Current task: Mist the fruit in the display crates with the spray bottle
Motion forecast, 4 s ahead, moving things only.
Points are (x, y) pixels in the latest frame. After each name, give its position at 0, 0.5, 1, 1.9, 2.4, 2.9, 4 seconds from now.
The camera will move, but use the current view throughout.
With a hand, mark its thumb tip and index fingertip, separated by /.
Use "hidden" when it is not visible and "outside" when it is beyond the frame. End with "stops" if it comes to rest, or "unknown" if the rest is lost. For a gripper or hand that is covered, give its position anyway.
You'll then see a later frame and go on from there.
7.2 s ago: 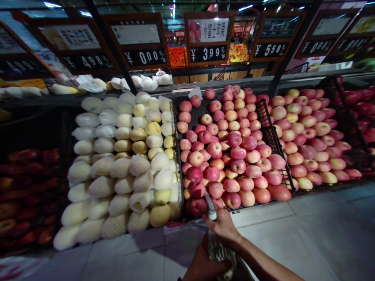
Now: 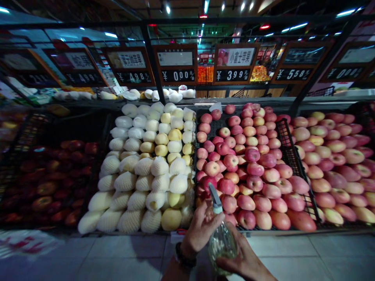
clear spray bottle: (221, 236) (218, 238) (217, 247) (262, 260) (319, 264) (369, 248) (298, 139)
left hand: (224, 214)/(222, 201) (221, 213)/(218, 202) (222, 223)/(219, 209) (267, 234)/(256, 221) unknown
right hand: (219, 261)/(215, 221) (215, 263)/(212, 223) (214, 272)/(214, 233) outside/(251, 247) outside/(307, 260) outside/(351, 246) (311, 147)/(291, 139)

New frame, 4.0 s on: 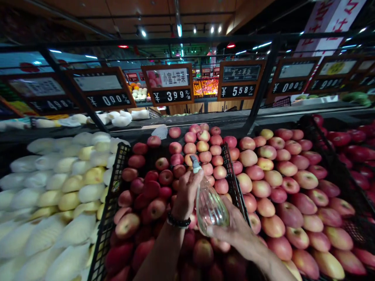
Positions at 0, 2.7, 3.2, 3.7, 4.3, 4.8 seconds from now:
clear spray bottle: (208, 201) (342, 250) outside (359, 224) outside outside
right hand: (207, 229)/(206, 196) outside/(323, 241) outside/(341, 278) outside/(337, 216) outside outside

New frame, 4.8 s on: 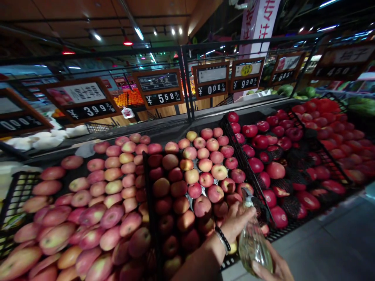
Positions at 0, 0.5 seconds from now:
clear spray bottle: (253, 237) (226, 195)
right hand: (254, 257)/(249, 236) (225, 213)/(224, 195)

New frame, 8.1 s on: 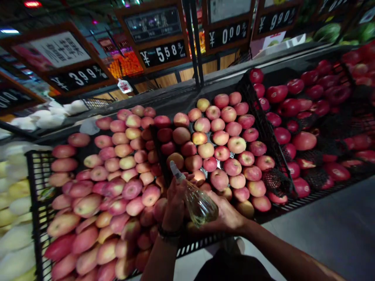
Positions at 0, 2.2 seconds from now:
clear spray bottle: (197, 201) (321, 258)
right hand: (199, 232)/(196, 198) outside/(315, 251)

